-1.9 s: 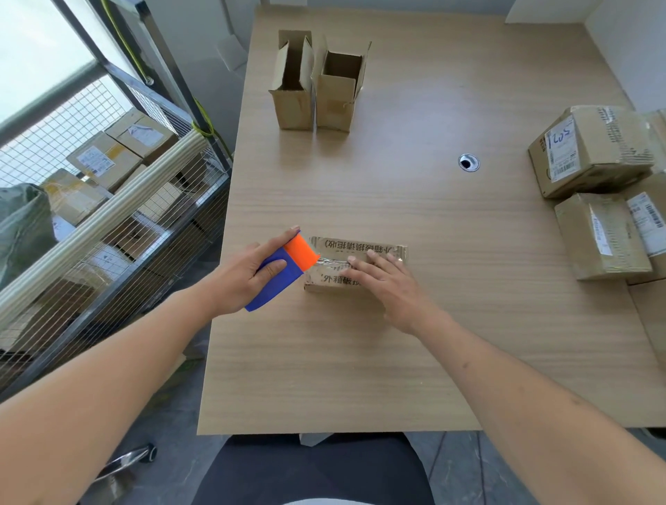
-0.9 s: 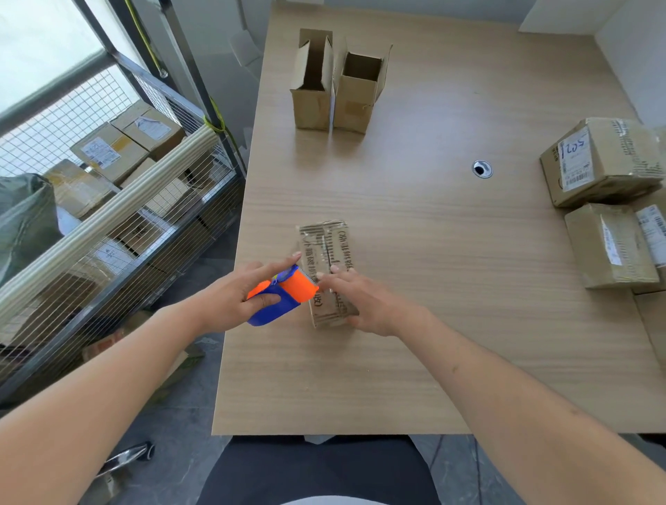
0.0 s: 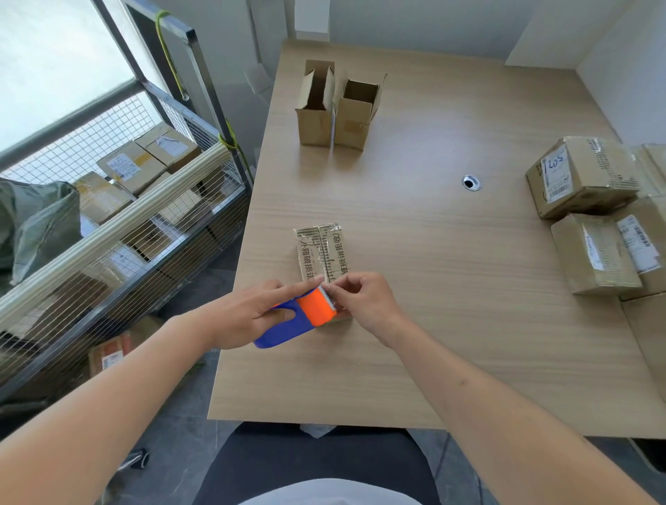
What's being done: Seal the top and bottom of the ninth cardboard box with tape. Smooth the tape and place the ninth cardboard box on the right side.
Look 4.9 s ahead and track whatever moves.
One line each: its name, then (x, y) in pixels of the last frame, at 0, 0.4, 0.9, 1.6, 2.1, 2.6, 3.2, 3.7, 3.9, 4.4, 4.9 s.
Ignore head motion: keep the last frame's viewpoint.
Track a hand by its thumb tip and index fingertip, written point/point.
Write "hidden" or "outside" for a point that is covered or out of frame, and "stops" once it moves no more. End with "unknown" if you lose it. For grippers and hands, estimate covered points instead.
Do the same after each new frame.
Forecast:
blue and orange tape dispenser: (296, 318) (296, 334) (274, 329) (278, 325) (282, 328) (261, 336) (269, 322) (281, 312) (283, 304) (264, 314) (265, 322)
long cardboard box with printed text: (324, 267) (324, 267) (324, 267) (324, 272) (322, 270) (320, 271) (322, 270) (330, 274) (340, 278) (340, 275) (345, 282)
left hand: (292, 309)/(317, 272) (299, 320)/(326, 296) (282, 308)/(305, 290) (290, 303)/(311, 287) (287, 308)/(308, 290) (262, 319)/(283, 297) (267, 310)/(275, 289) (280, 312)/(275, 281) (281, 313)/(281, 290) (292, 316)/(293, 295) (335, 333)/(341, 311)
right hand: (323, 287)/(327, 295) (355, 303)/(356, 312) (362, 302)/(363, 306) (350, 319)/(345, 307) (326, 314)/(323, 276) (320, 313)/(309, 285) (321, 314)/(308, 284) (309, 322)/(314, 293) (325, 323)/(326, 299) (321, 306)/(328, 291) (354, 331)/(356, 317)

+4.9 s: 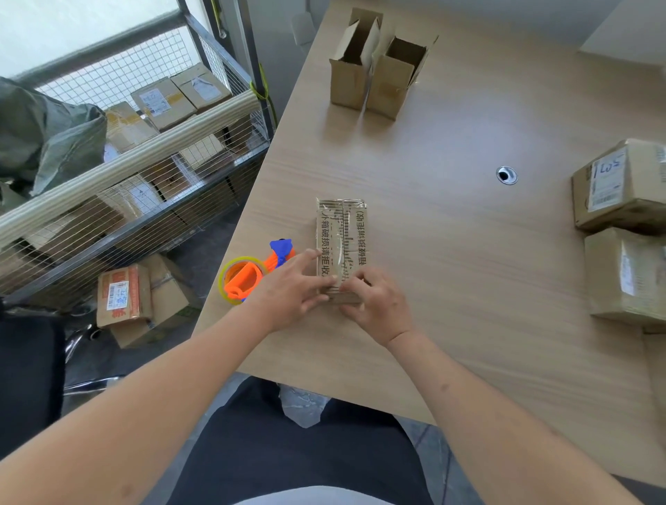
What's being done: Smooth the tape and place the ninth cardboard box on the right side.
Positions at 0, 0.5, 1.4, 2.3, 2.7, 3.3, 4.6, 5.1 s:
long cardboard box with printed text: (342, 249) (345, 251) (358, 265) (359, 261) (357, 259) (350, 242) (356, 235) (353, 232)
left hand: (323, 299)/(333, 278) (320, 302)/(334, 291) (327, 297)/(347, 298) (344, 298)/(334, 258) (332, 305)/(333, 257) (345, 302)/(346, 258) (350, 285)/(351, 262) (351, 287)/(352, 263)
right hand: (342, 301)/(347, 288) (368, 304)/(368, 290) (341, 306)/(389, 279) (352, 304)/(354, 266) (347, 320)/(352, 269) (382, 285)/(376, 265) (366, 289)/(376, 267) (353, 292)/(374, 257)

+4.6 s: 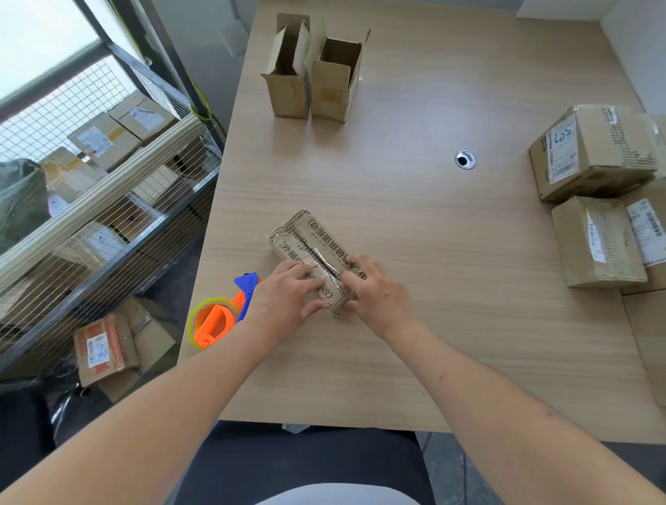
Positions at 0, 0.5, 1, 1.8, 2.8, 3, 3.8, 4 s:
long cardboard box with printed text: (317, 259) (314, 258) (308, 251) (291, 195) outside outside outside outside
left hand: (323, 309)/(320, 285) (324, 311)/(321, 285) (280, 287)/(290, 258) (227, 187)/(230, 119) outside outside outside outside
right hand: (340, 310)/(346, 286) (327, 316)/(342, 275) (307, 295)/(313, 239) (262, 226)/(316, 144) outside outside outside outside

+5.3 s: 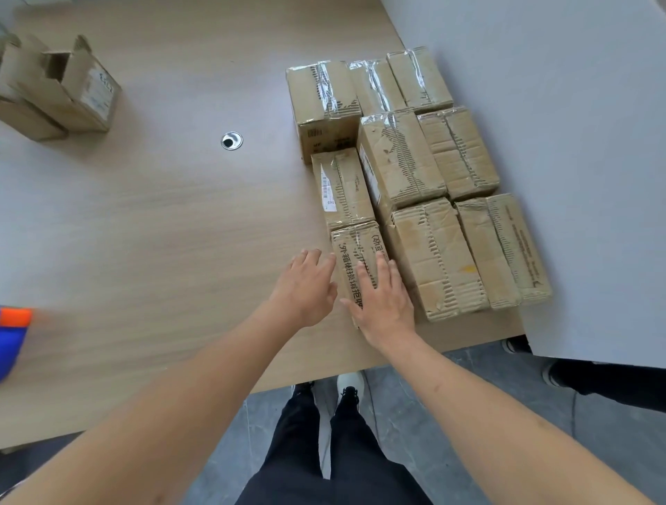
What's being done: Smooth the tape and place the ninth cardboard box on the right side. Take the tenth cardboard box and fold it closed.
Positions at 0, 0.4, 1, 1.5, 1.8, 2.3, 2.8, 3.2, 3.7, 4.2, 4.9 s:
small brown cardboard box: (75, 91) (75, 91) (75, 91) (75, 91) (75, 91) (75, 91) (72, 83) (59, 122) (54, 222) (53, 268) (58, 274)
left hand: (333, 282)/(329, 253) (309, 275)/(304, 242) (75, 223)/(56, 171) outside outside outside outside outside outside (12, 280)/(14, 250) (23, 268)/(38, 250)
right hand: (345, 296)/(363, 260) (324, 277)/(329, 241) (99, 213)/(122, 161) outside outside outside (46, 106)/(37, 76) (29, 138)/(25, 140) outside (10, 279)/(11, 261) (44, 276)/(59, 262)

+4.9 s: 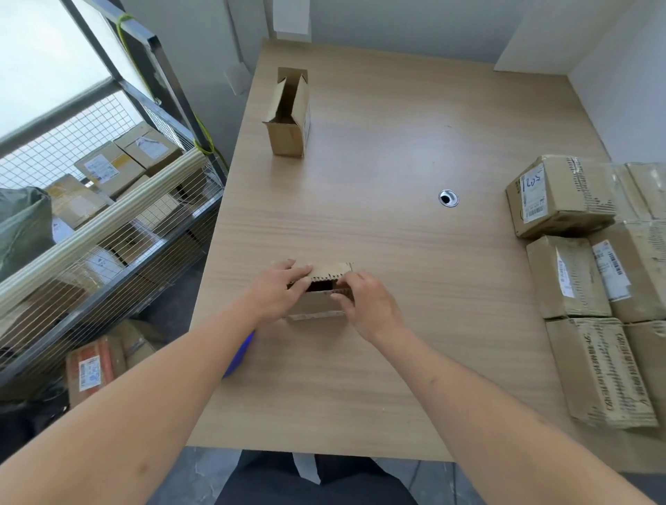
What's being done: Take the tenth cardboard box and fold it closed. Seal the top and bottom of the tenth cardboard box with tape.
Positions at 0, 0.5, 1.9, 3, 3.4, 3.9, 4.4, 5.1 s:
blue and orange tape dispenser: (239, 354) (239, 354) (281, 325) (287, 324) (286, 326) stops
small brown cardboard box: (321, 292) (306, 302) (311, 347) (315, 346) (315, 346) (315, 346) (315, 346) (317, 336)
left hand: (306, 281)/(310, 265) (289, 307)/(294, 277) (251, 338)/(294, 323) (269, 344)/(306, 315) (272, 346)/(304, 315) (273, 349)/(299, 316) (277, 346)/(306, 314) (278, 347)/(307, 316)
right hand: (333, 295)/(340, 284) (323, 300)/(319, 284) (330, 330)/(324, 299) (327, 343)/(313, 324) (324, 325)/(314, 319) (346, 329)/(339, 325) (367, 328)/(369, 313) (349, 313)/(344, 302)

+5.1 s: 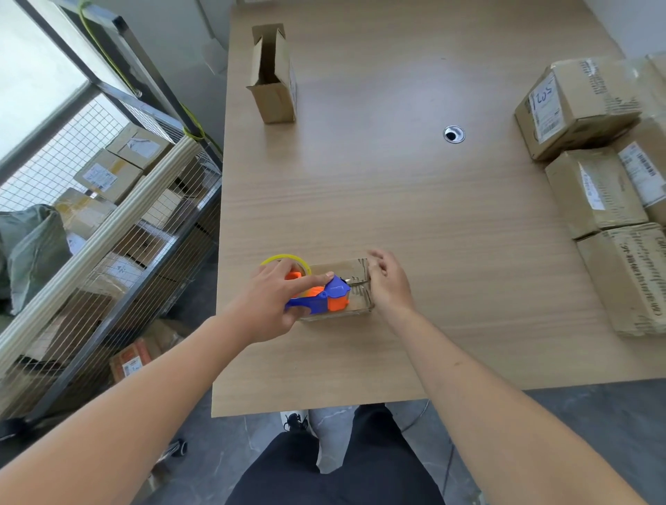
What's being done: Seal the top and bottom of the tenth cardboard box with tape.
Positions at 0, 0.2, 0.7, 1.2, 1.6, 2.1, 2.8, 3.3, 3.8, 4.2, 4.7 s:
blue and orange tape dispenser: (310, 292) (312, 291) (300, 294) (298, 292) (282, 294) (214, 300) (239, 311) (234, 318) (232, 296) (238, 304) (257, 320)
small brown cardboard box: (342, 286) (329, 288) (322, 305) (323, 304) (325, 298) (316, 290) (319, 288) (323, 282) (327, 266) (311, 263) (311, 263)
left hand: (306, 306)/(329, 270) (307, 306)/(331, 269) (307, 278)/(335, 260) (308, 279)/(332, 266) (291, 284)/(315, 271) (222, 292)/(248, 277) (249, 301)/(271, 285) (247, 295)/(265, 283) (229, 301)/(239, 259) (226, 314)/(243, 265) (245, 324)/(270, 283)
right hand: (370, 264)/(363, 255) (355, 266)/(346, 252) (352, 266)/(343, 258) (350, 268)/(343, 259) (350, 268)/(343, 260) (347, 268)/(341, 260) (294, 281)/(327, 256) (290, 300)/(307, 260) (322, 308)/(311, 263) (285, 281)/(277, 269) (296, 288)/(292, 285)

